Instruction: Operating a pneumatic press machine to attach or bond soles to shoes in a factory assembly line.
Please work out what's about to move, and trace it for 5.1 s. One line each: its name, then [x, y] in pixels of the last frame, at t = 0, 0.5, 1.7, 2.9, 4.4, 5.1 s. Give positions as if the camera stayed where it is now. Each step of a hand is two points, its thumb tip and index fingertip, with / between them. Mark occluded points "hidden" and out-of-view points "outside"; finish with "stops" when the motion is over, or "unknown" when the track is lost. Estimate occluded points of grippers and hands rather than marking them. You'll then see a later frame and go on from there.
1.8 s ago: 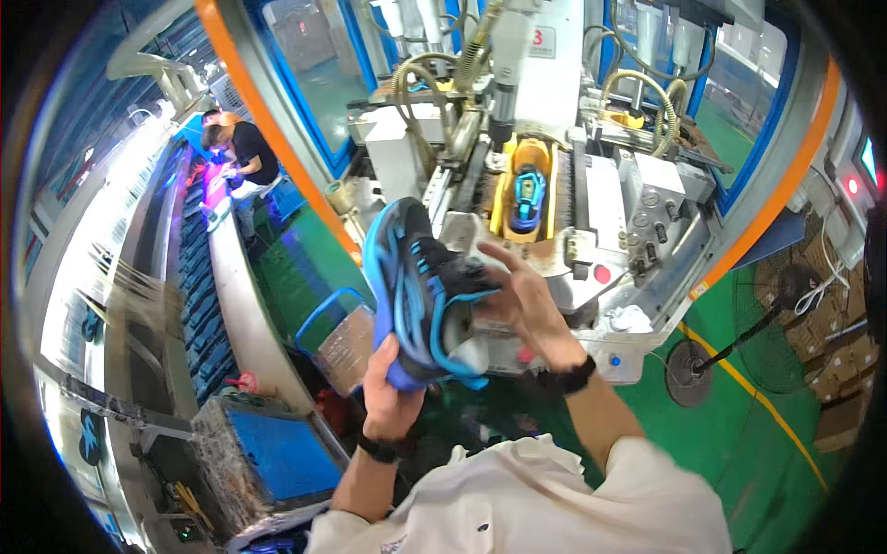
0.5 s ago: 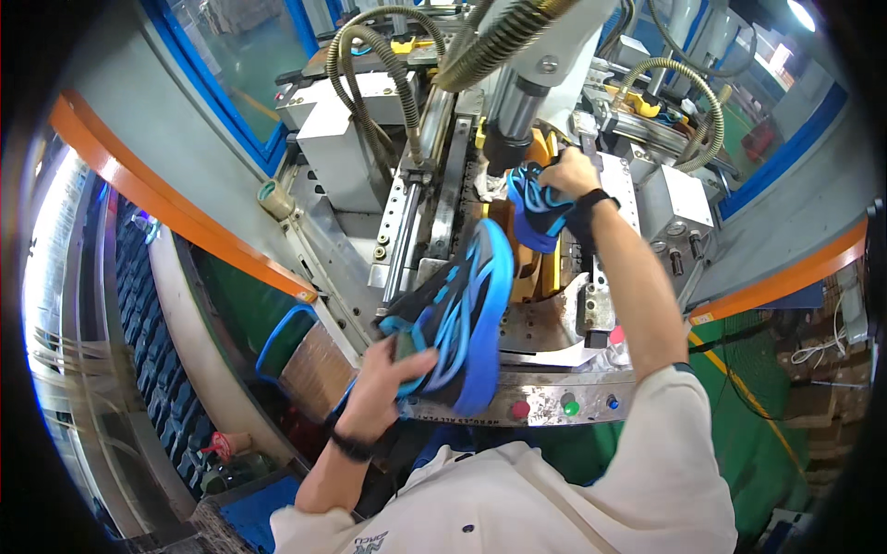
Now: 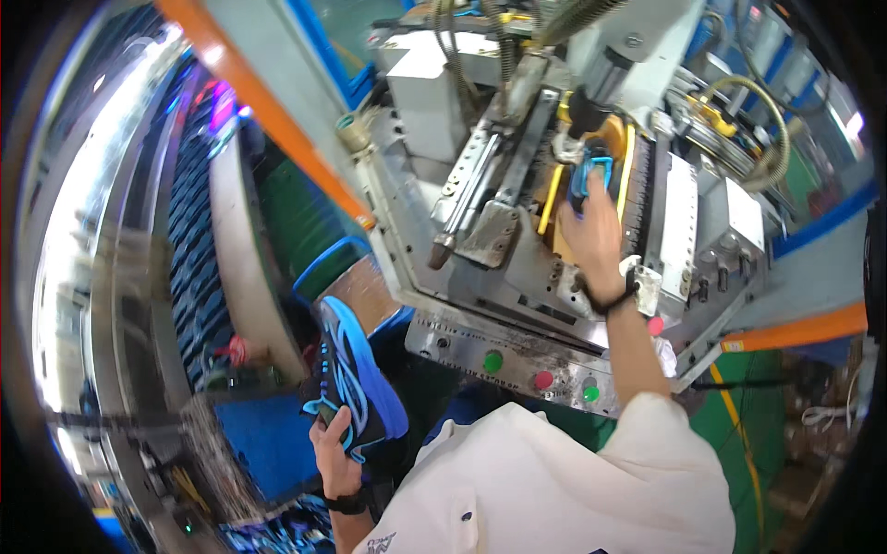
black and blue sneaker: [355, 377] [343, 514] outside hidden hidden hidden
black and blue sneaker: [592, 177] [587, 190] hidden hidden [580, 202] [330, 393]
black and blue sneaker: hidden hidden [146, 538] [145, 549] [680, 172] [569, 199]
left hand: [345, 410]/[340, 399] [375, 513]/[370, 516] outside [193, 534]/[198, 480] [562, 221]/[565, 221] [344, 448]/[339, 427]
right hand: [565, 212]/[586, 183] [484, 335]/[478, 330] unknown

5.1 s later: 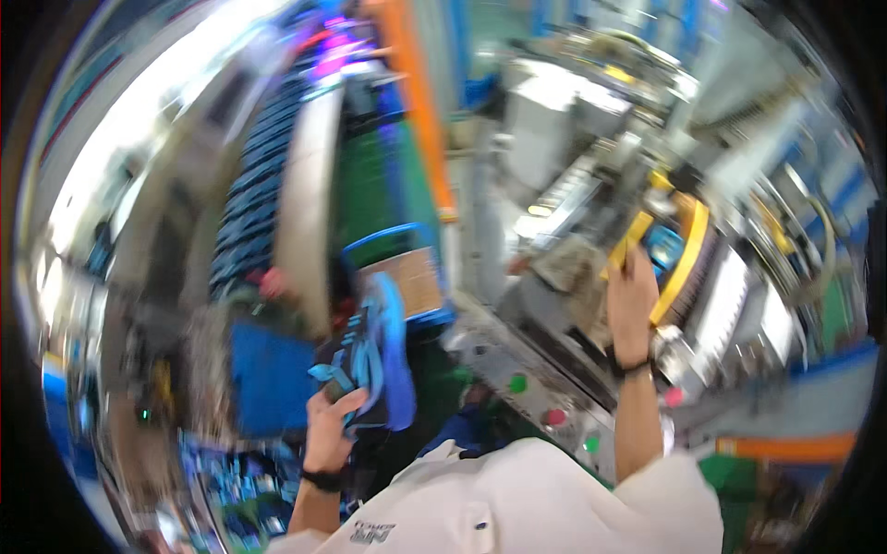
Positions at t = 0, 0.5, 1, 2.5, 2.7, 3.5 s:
black and blue sneaker: [369, 353] [318, 473] [239, 509] [251, 503] [262, 469] hidden
black and blue sneaker: [663, 252] [618, 335] stops
black and blue sneaker: hidden [91, 267] [91, 267] hidden [132, 168] [302, 360]
left hand: [355, 411]/[360, 389] [325, 502]/[321, 491] [262, 528]/[250, 521] [272, 520]/[278, 514] [272, 471]/[284, 472] [337, 498]/[282, 400]
right hand: [611, 274]/[628, 256] [511, 346]/[510, 340] [122, 298]/[120, 291] unknown

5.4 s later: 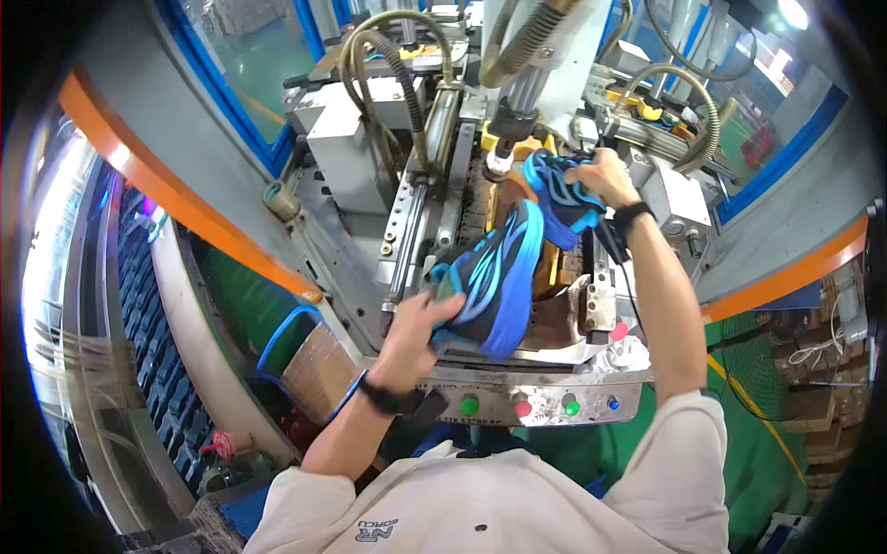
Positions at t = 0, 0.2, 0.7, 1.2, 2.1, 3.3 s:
black and blue sneaker: [492, 281] [355, 375] [314, 544] outside outside hidden
black and blue sneaker: [561, 198] [520, 208] [510, 237] hidden hidden hidden
left hand: [463, 306]/[467, 283] [345, 429]/[342, 404] [346, 527]/[349, 513] outside outside outside
right hand: [579, 177]/[598, 169] [522, 192]/[540, 175] [449, 373]/[439, 365] [399, 368]/[387, 359] unknown

